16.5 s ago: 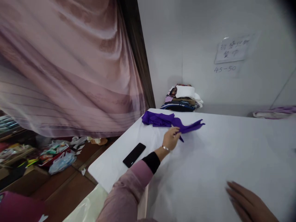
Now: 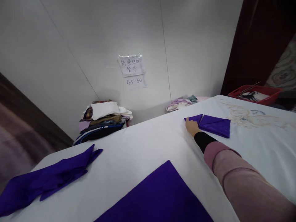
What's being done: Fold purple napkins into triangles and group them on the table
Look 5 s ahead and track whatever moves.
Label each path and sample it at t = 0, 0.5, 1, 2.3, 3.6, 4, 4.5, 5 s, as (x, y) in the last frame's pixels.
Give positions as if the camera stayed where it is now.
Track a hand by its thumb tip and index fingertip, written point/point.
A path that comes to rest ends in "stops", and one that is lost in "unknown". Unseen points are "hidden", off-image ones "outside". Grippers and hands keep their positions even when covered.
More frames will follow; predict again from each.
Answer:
purple cloth napkin: (156, 200) (156, 200) outside (148, 190) (162, 201) (159, 205) (163, 195) outside
right hand: (188, 124)/(188, 118) (185, 131)/(183, 123) outside/(179, 207) (183, 168)/(181, 154) (175, 165)/(174, 155) (180, 178)/(178, 157) unknown

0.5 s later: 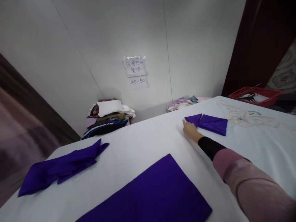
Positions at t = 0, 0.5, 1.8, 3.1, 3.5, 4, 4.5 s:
purple cloth napkin: (153, 196) outside (151, 176) (163, 189) (160, 192) (162, 188) (165, 206)
right hand: (185, 128)/(183, 121) (189, 214)/(178, 191) (182, 157)/(180, 146) (174, 157)/(174, 149) (179, 166)/(177, 149) unknown

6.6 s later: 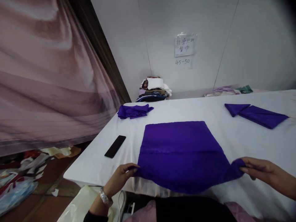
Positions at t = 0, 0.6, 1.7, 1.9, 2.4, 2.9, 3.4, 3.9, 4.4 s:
purple cloth napkin: (183, 155) (181, 140) (178, 140) stops
left hand: (138, 169)/(140, 171) (148, 132)/(149, 133) (146, 129)/(145, 127) (146, 129)/(143, 126) (160, 149)/(160, 142) (159, 149)/(158, 142) (167, 146)/(166, 139) (172, 148)/(168, 139) (167, 140)/(160, 134)
right hand: (240, 168)/(237, 168) (209, 128)/(209, 129) (205, 125)/(205, 121) (206, 126)/(205, 121) (205, 124)/(205, 119) (207, 125)/(206, 120) (169, 145)/(169, 135) (205, 151)/(207, 142) (213, 156)/(207, 152)

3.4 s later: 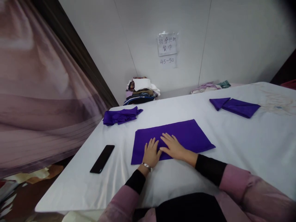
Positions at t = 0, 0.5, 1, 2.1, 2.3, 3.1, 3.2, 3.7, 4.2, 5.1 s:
left hand: (160, 150)/(158, 141) (165, 150)/(160, 142) (160, 143)/(152, 137) (153, 137)/(144, 134) (153, 136)/(143, 134) (149, 135)/(140, 132) (150, 134)/(141, 132) (142, 153)/(134, 147) (147, 151)/(140, 145) (137, 155)/(129, 149)
right hand: (161, 148)/(160, 137) (197, 147)/(197, 138) (204, 152)/(199, 148) (174, 138)/(175, 130) unknown

